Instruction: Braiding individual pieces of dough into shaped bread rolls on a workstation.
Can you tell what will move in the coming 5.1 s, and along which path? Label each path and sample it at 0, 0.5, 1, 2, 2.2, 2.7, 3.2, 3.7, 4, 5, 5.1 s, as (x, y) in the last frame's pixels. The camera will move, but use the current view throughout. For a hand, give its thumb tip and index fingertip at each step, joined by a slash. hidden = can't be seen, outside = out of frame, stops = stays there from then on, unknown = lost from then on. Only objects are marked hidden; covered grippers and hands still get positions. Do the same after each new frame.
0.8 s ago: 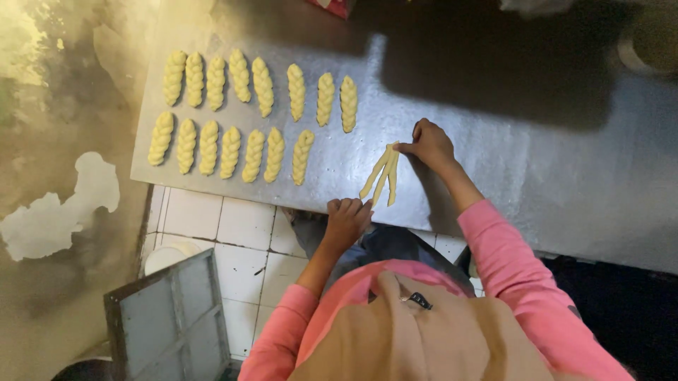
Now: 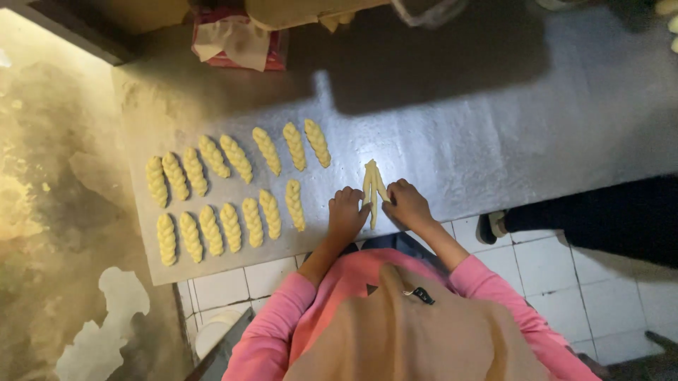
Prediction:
left hand: (370, 206)/(362, 198) (347, 162)/(347, 161) (356, 184)/(356, 176) (392, 208)/(392, 202) (388, 232)/(386, 228) (364, 190)/(374, 172) (349, 196)/(348, 180) (372, 212)/(372, 203) (386, 227)/(388, 207) (373, 211)/(372, 203) (376, 218)/(375, 209)
right hand: (381, 207)/(391, 201) (389, 161)/(386, 169) (366, 194)/(371, 185) (382, 176)/(378, 176) (375, 189)/(370, 183) (362, 217)/(365, 200) (368, 203)/(365, 181) (388, 205)/(394, 191) (396, 193)/(398, 190) (374, 224)/(373, 218) (381, 217)/(381, 214)

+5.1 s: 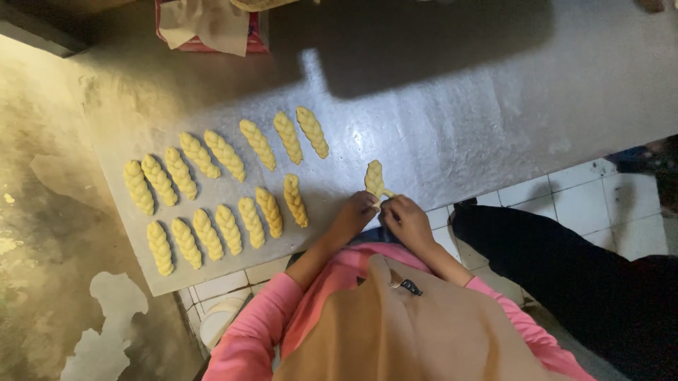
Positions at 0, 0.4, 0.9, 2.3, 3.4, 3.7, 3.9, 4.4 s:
three-strand dough braid: (375, 182) (376, 185) (378, 186) (378, 186) (380, 183) (381, 188) (384, 186) (334, 214)
left hand: (377, 210)/(376, 202) (380, 229)/(386, 207) (368, 215)/(367, 202) (373, 213)/(371, 203) (375, 221)/(379, 213) (374, 167)/(381, 165) (382, 167)/(384, 162) (307, 197)/(316, 179)
right hand: (384, 212)/(384, 208) (395, 200)/(396, 199) (379, 218)/(382, 213) (381, 220)/(382, 216) (380, 218)/(379, 215) (383, 220)/(389, 216) (380, 217)/(375, 196) (346, 243)/(328, 225)

